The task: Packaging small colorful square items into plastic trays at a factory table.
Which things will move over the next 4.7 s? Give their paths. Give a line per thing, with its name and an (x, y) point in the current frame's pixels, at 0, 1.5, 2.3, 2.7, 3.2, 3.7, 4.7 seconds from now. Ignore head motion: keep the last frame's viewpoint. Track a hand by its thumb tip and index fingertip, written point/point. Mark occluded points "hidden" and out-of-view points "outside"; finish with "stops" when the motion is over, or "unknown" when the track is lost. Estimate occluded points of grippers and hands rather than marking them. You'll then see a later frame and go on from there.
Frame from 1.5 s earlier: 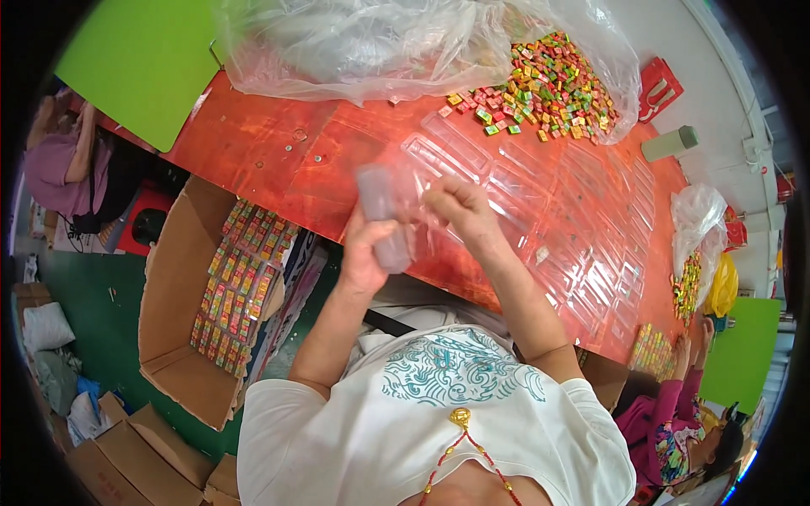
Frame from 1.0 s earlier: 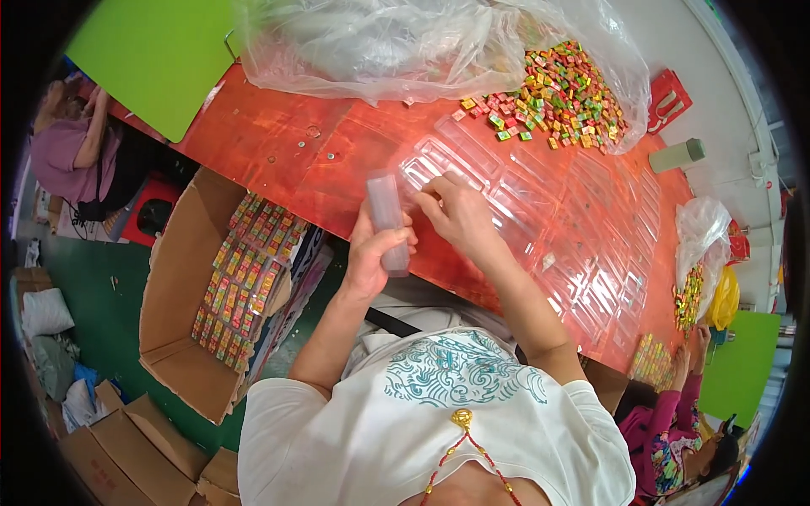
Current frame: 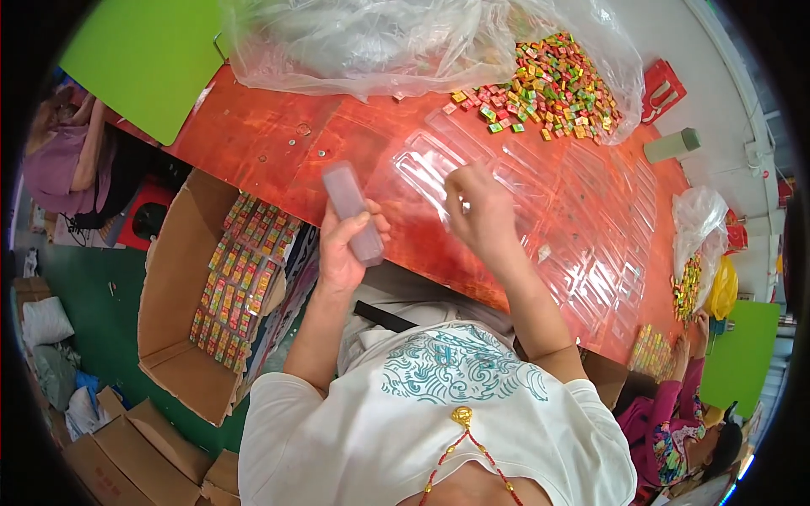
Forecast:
stack of clear plastic trays: (353, 213) (340, 224) (403, 259) (409, 273) (443, 276) (424, 278) (421, 271)
clear plastic tray: (445, 202) (422, 201) stops
clear plastic tray: hidden hidden hidden (483, 271) (468, 282) (503, 271) (499, 251)
left hand: (362, 216)/(365, 200) (344, 239)/(343, 208) (410, 278)/(415, 228) (408, 290)/(421, 261) (451, 304)/(453, 247) (434, 292)/(433, 242) (425, 292)/(433, 254)
right hand: (449, 188)/(454, 190) (402, 245)/(407, 243) (419, 260)/(416, 264) (490, 271)/(489, 278) (473, 282)/(473, 286) (496, 284)/(501, 284) (486, 247)/(504, 220)

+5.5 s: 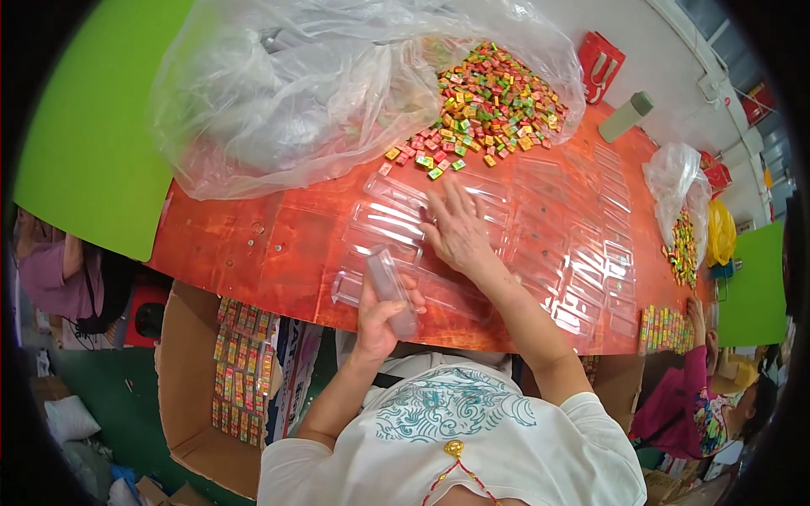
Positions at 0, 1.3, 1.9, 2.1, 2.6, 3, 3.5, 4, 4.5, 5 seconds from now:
stack of clear plastic trays: (391, 292) (320, 254) (264, 164) (257, 63) (281, 75) (283, 178) (312, 223) (324, 235) (304, 238) (307, 234)
large clear bag of trays: (291, 101) (291, 101) (273, 77) (287, 70) (297, 98) (289, 93) stops
clear plastic tray: hidden hidden hidden hidden hidden hidden hidden hidden (322, 172) (338, 171)
left hand: (398, 302)/(394, 269) (332, 256)/(307, 220) (274, 169)/(254, 141) (272, 69)/(254, 54) (286, 64)/(285, 62) (284, 174)/(292, 151) (319, 224)/(312, 195) (332, 238)/(324, 200) (307, 235)/(303, 211) (308, 234)/(303, 206)
right hand: (424, 225)/(433, 189) (337, 195)/(312, 170) (352, 73)/(350, 71) (383, 8)/(381, 8) (385, 60)/(371, 53) (358, 147)/(361, 135) (330, 191)/(332, 185) (334, 228)/(334, 236) (334, 164)/(342, 166) (344, 178)/(349, 175)

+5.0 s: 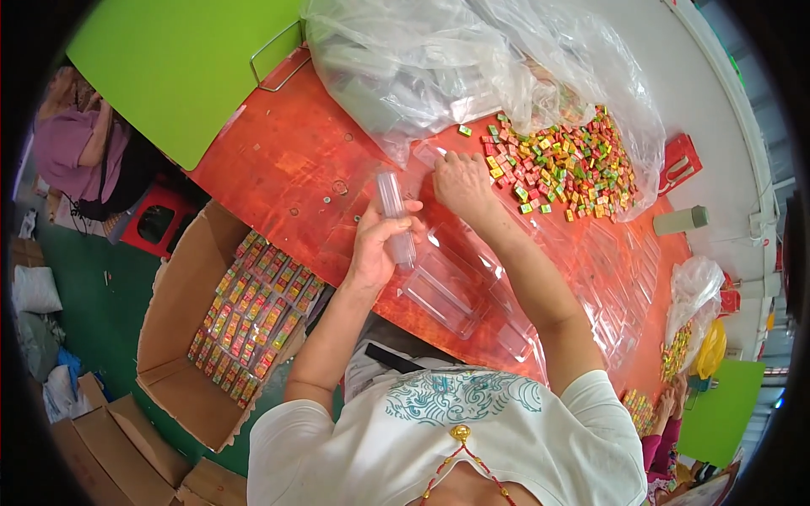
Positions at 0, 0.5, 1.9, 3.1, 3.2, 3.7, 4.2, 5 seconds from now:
stack of clear plastic trays: (396, 218) (405, 225) (390, 244) (359, 248) (363, 246) (382, 252) (366, 262) (360, 266)
clear plastic tray: hidden (413, 224) (432, 191) stops
clear plastic tray: hidden hidden (398, 244) (400, 206) (411, 208) stops
clear plastic tray: hidden hidden hidden hidden hidden (389, 251) (387, 259) (393, 232)
left hand: (401, 220)/(400, 187) (410, 228)/(415, 204) (396, 250)/(400, 220) (367, 252)/(362, 228) (372, 254)/(367, 225) (395, 261)/(383, 220) (373, 268)/(379, 239) (367, 278)/(361, 238)
right hand: (441, 174)/(445, 173) (415, 215)/(416, 227) (396, 232)/(397, 242) (390, 217)/(400, 213) (392, 219)/(400, 215) (386, 246)/(386, 253) (393, 245)/(393, 257) (366, 261)/(368, 255)

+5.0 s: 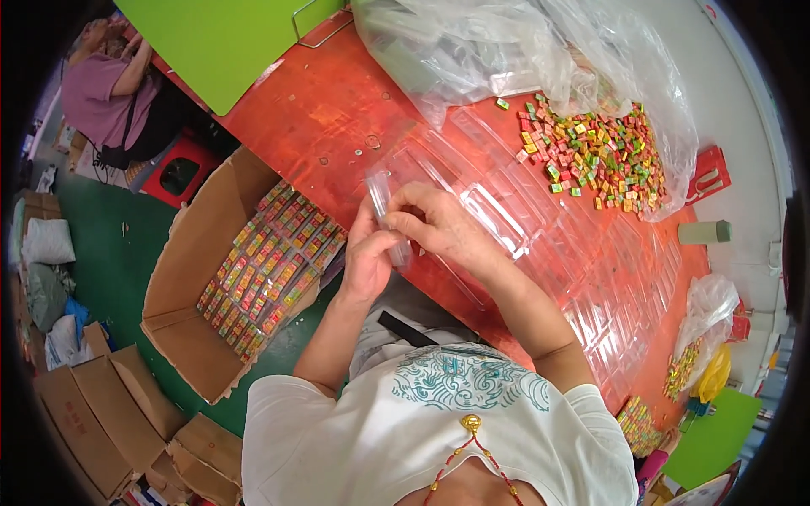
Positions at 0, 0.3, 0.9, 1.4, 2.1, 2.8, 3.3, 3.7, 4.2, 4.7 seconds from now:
stack of clear plastic trays: (387, 219) (394, 228) (370, 232) (321, 236) (340, 235) (343, 235) (318, 234) (324, 233) (605, 239) (664, 231)
clear plastic tray: hidden (400, 226) (377, 229) (376, 216) (387, 219) (387, 219) (378, 220) hidden hidden hidden
left hand: (393, 231)/(391, 191) (394, 237)/(404, 203) (372, 248)/(374, 206) (323, 240)/(319, 213) (338, 241)/(335, 214) (339, 238)/(336, 214) (320, 238)/(311, 212) (322, 238)/(314, 208) (530, 228)/(527, 183) (634, 190)/(623, 125)
right hand: (394, 213)/(397, 209) (401, 217)/(402, 226) (378, 233)/(378, 232) (381, 220)/(390, 222) (390, 205)/(417, 156) (390, 233)/(395, 197) (381, 241)/(376, 214) (381, 250)/(392, 212) (516, 254)/(542, 219) (604, 233)/(616, 214)

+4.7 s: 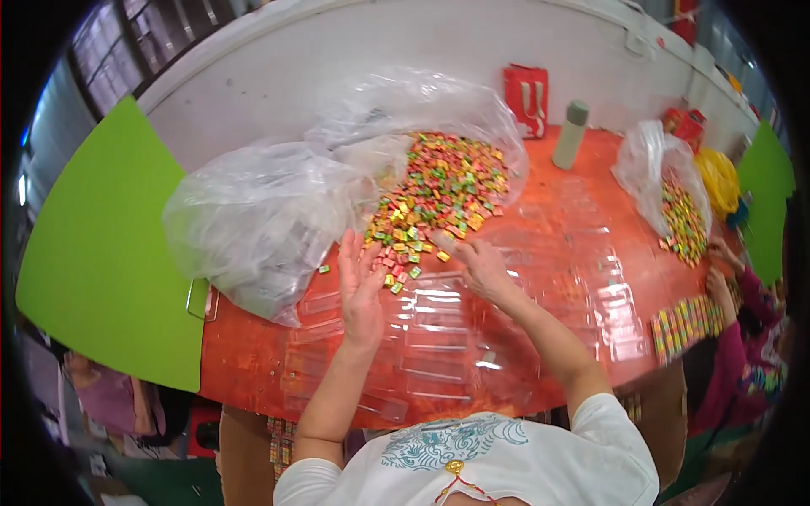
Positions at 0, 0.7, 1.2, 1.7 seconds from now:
stack of clear plastic trays: (452, 245) (431, 236) (431, 236) hidden
left hand: (381, 268)/(348, 230) (229, 206)/(219, 198) (316, 221)/(309, 204) (310, 220)/(307, 207)
right hand: (466, 270)/(459, 247) (360, 190)/(361, 141) (308, 219)/(307, 201) (318, 237)/(298, 220)

